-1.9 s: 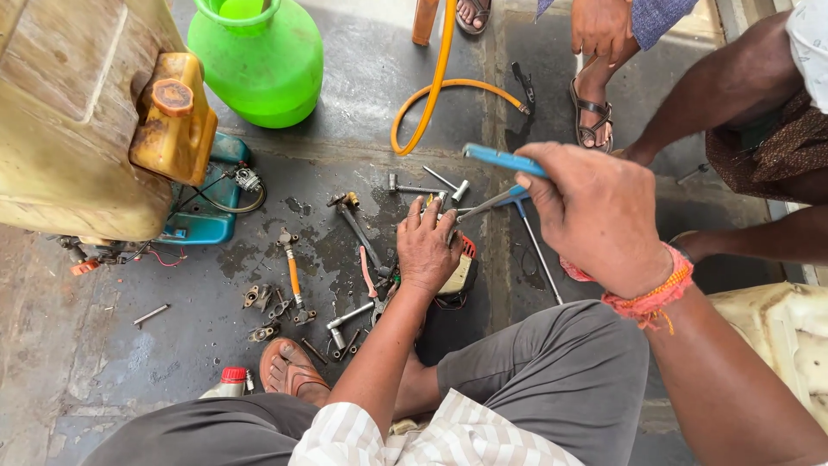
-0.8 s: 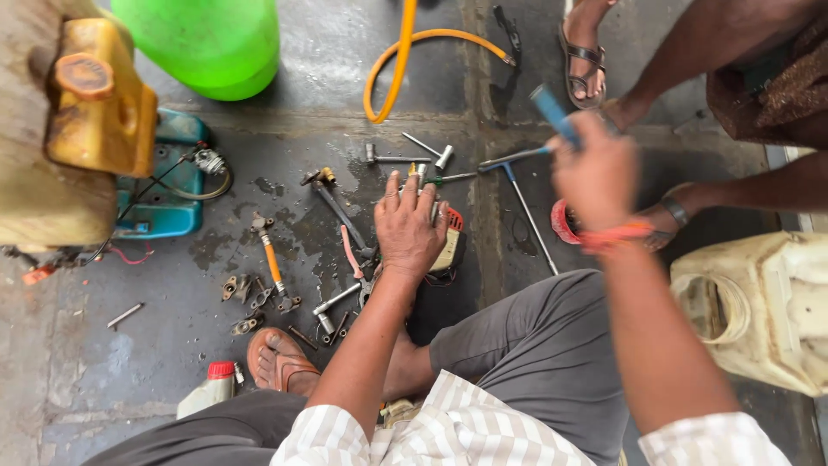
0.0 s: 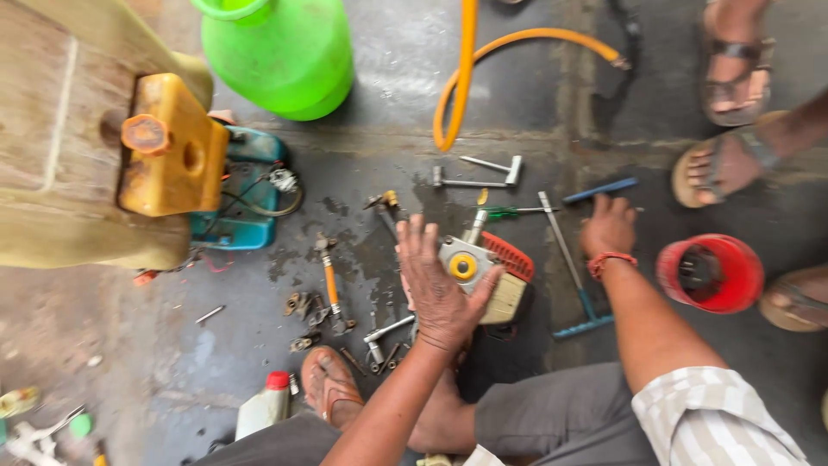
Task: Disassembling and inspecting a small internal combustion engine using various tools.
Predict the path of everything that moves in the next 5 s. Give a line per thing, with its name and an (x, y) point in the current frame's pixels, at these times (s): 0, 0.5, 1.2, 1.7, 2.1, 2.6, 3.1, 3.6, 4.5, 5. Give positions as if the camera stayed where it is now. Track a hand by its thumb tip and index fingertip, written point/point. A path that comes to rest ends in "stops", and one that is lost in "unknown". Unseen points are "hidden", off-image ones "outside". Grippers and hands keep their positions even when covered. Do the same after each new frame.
blue-handled T socket wrench: (603, 194) (641, 191) (605, 392) (575, 369) (460, 406) (544, 249) (388, 408) (570, 296) (438, 265) (420, 299)
small engine with red and cream housing: (489, 278) (489, 278) (493, 308) (489, 318) (485, 325) (468, 319) (468, 327) (469, 341) (473, 327) (492, 307)
left hand: (499, 268)/(429, 225) (495, 273)/(461, 227) (502, 277)/(496, 245) (505, 280)/(493, 249) (507, 284)/(485, 246) (496, 283)/(478, 251) (505, 299)/(490, 263) (524, 287)/(510, 241) (481, 237)/(474, 230) (518, 266)/(450, 219)
right hand: (583, 221)/(600, 194) (632, 145)/(639, 120) (824, 307)/(726, 308) (815, 282)/(694, 282) (546, 326)/(550, 285) (604, 126)/(616, 135) (442, 356)/(423, 320) (711, 152)/(612, 136) (384, 216)/(375, 119) (387, 209)/(355, 117)

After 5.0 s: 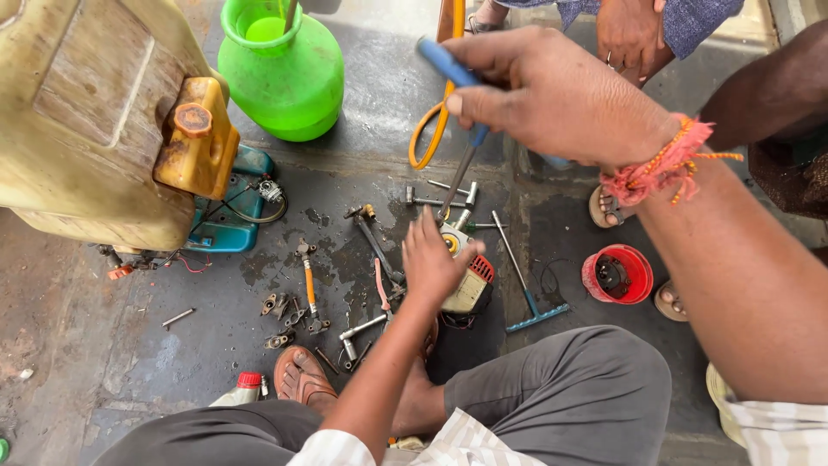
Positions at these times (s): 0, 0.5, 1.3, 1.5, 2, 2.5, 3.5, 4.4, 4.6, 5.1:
blue-handled T socket wrench: (471, 149) (449, 172) (461, 149) (453, 133) (460, 135) (485, 145) (507, 154) (454, 155) (449, 157) (472, 185)
small engine with red and cream housing: (461, 274) (460, 275) (461, 277) (442, 273) (441, 273) (435, 272) (448, 281) stops
left hand: (481, 241)/(429, 204) (471, 252)/(424, 217) (474, 262)/(430, 225) (493, 266)/(470, 228) (491, 233)/(479, 206) (484, 250)/(477, 240) (499, 189)/(489, 176) (455, 205)/(444, 200) (454, 203)/(443, 199) (464, 219)/(443, 215)
right hand: (451, 106)/(431, 63) (457, 114)/(428, 40) (434, 143)/(442, 113) (443, 128)/(449, 107) (431, 120)/(457, 108) (447, 168)/(481, 151) (549, 88)/(517, 77) (562, 83)/(481, 94) (551, 81)/(474, 94) (520, 95)/(468, 125)

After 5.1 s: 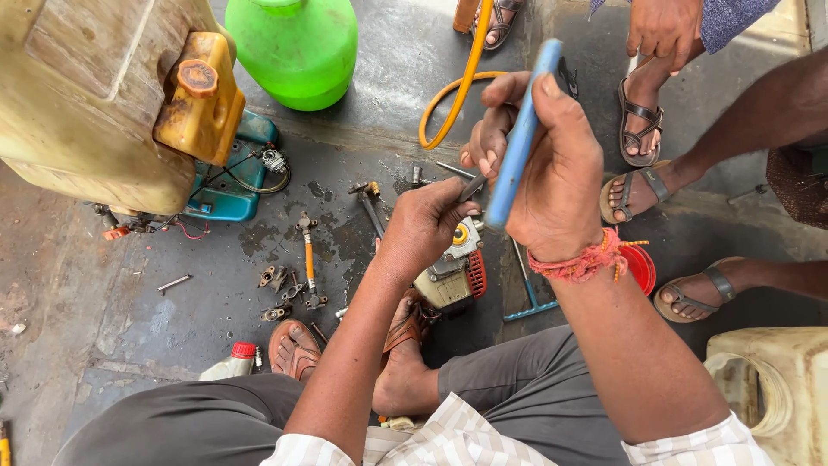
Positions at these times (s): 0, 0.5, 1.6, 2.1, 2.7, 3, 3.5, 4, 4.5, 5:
blue-handled T socket wrench: (492, 172) (482, 178) (480, 148) (491, 147) (483, 172) (454, 182) (491, 161) (514, 153) (473, 171) (486, 160)
small engine with red and cream housing: (449, 269) (449, 269) (444, 262) (445, 268) (440, 270) (441, 267) (443, 263) (464, 278) (461, 284) (461, 284)
left hand: (478, 207)/(457, 201) (464, 214)/(468, 196) (508, 266)/(491, 243) (490, 236)/(483, 228) (497, 241)/(492, 235) (497, 242)/(492, 238) (498, 237)/(491, 230) (476, 226)/(451, 206) (464, 200)/(465, 185) (476, 207)/(470, 196)
right hand: (558, 79)/(498, 108) (525, 122)/(500, 132) (543, 70)/(550, 59) (530, 52)/(527, 46) (472, 113)/(464, 92) (405, 134)/(425, 139) (452, 81)/(438, 89) (535, 88)/(480, 98) (459, 170)/(495, 96) (540, 129)/(498, 100)

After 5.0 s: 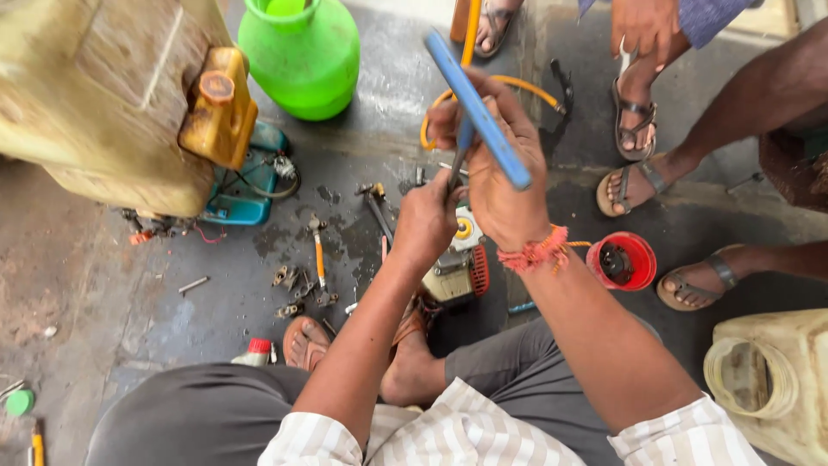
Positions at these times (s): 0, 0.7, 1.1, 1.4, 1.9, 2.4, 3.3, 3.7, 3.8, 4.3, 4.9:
blue-handled T socket wrench: (463, 145) hidden (517, 206) (515, 198) (493, 220) (495, 212) (440, 183) hidden hidden hidden hidden
left hand: (462, 193)/(456, 184) (477, 234)/(468, 219) (437, 248)/(441, 197) (454, 266)/(466, 188) (460, 256)/(463, 208) (460, 260)/(464, 213) (458, 260)/(470, 214) (488, 241)/(490, 213) (484, 229)/(480, 208) (485, 218)/(476, 203) (488, 227)/(477, 220)
right hand: (498, 105)/(464, 85) (574, 123)/(495, 150) (626, 99)/(564, 123) (643, 111)/(592, 116) (569, 125)/(543, 132) (507, 166)/(520, 138) (497, 204)/(478, 159) (517, 202)/(499, 163) (508, 230)/(506, 169) (486, 185)/(475, 141) (517, 177)/(481, 168)

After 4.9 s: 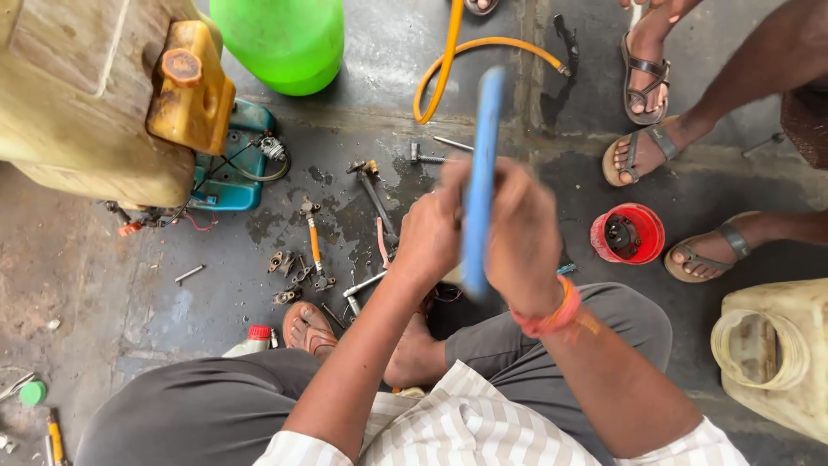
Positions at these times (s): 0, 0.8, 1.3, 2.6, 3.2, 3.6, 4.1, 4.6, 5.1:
blue-handled T socket wrench: (472, 207) (533, 244) (490, 248) stops
small engine with red and cream housing: (450, 274) (449, 246) (450, 240) (437, 238) (437, 240) (437, 240) (437, 242) (440, 235) (432, 240)
left hand: (481, 216)/(470, 208) (412, 221)/(410, 181) (420, 217)/(414, 185) (421, 221)/(413, 192) (422, 214)/(411, 200) (422, 214)/(412, 204) (421, 207)/(411, 202) (418, 221)/(414, 195) (396, 197)/(403, 185)
right hand: (503, 175)/(466, 161) (536, 201)/(531, 213) (482, 201)/(490, 200) (462, 218)/(459, 212) (465, 221)/(462, 213) (460, 222)/(459, 215) (462, 218)/(458, 210) (502, 218)/(505, 211) (430, 193)/(437, 188)

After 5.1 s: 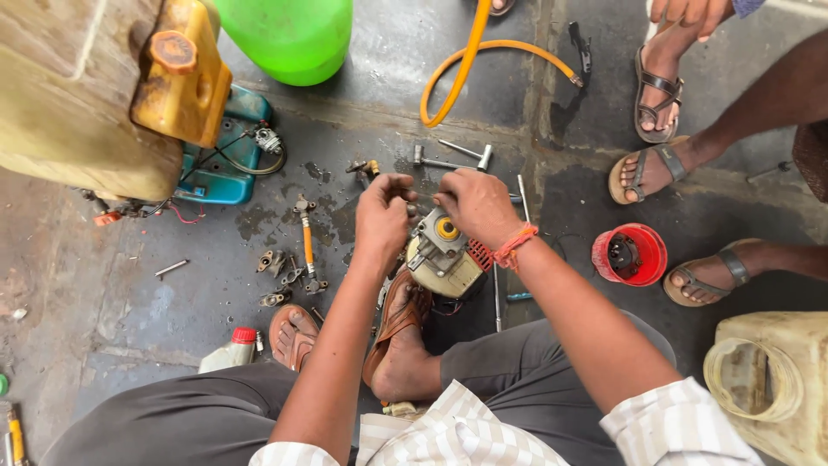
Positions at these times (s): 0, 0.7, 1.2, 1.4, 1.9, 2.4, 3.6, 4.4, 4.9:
square metal cover with yellow cap: (445, 229) (445, 229) (445, 229) (445, 229) (445, 229) (445, 229) (443, 221) (366, 205) (357, 235)
small cover bolts: hidden hidden hidden hidden (516, 240) (486, 216) (501, 240) (506, 227) (513, 213)
left hand: (404, 198)/(412, 185) (438, 250)/(439, 234) (444, 254)/(438, 237) (443, 255)/(435, 239) (453, 251)/(437, 236) (454, 241)/(434, 235) (461, 239)/(431, 204) (343, 197)/(375, 194) (357, 231)/(359, 238)
right hand: (441, 197)/(448, 192) (445, 201)/(443, 193) (446, 199)/(441, 192) (450, 194)/(443, 188) (532, 217)/(523, 215) (492, 200)/(483, 205) (506, 217)/(501, 221) (510, 208)/(503, 214) (581, 177)/(572, 140)

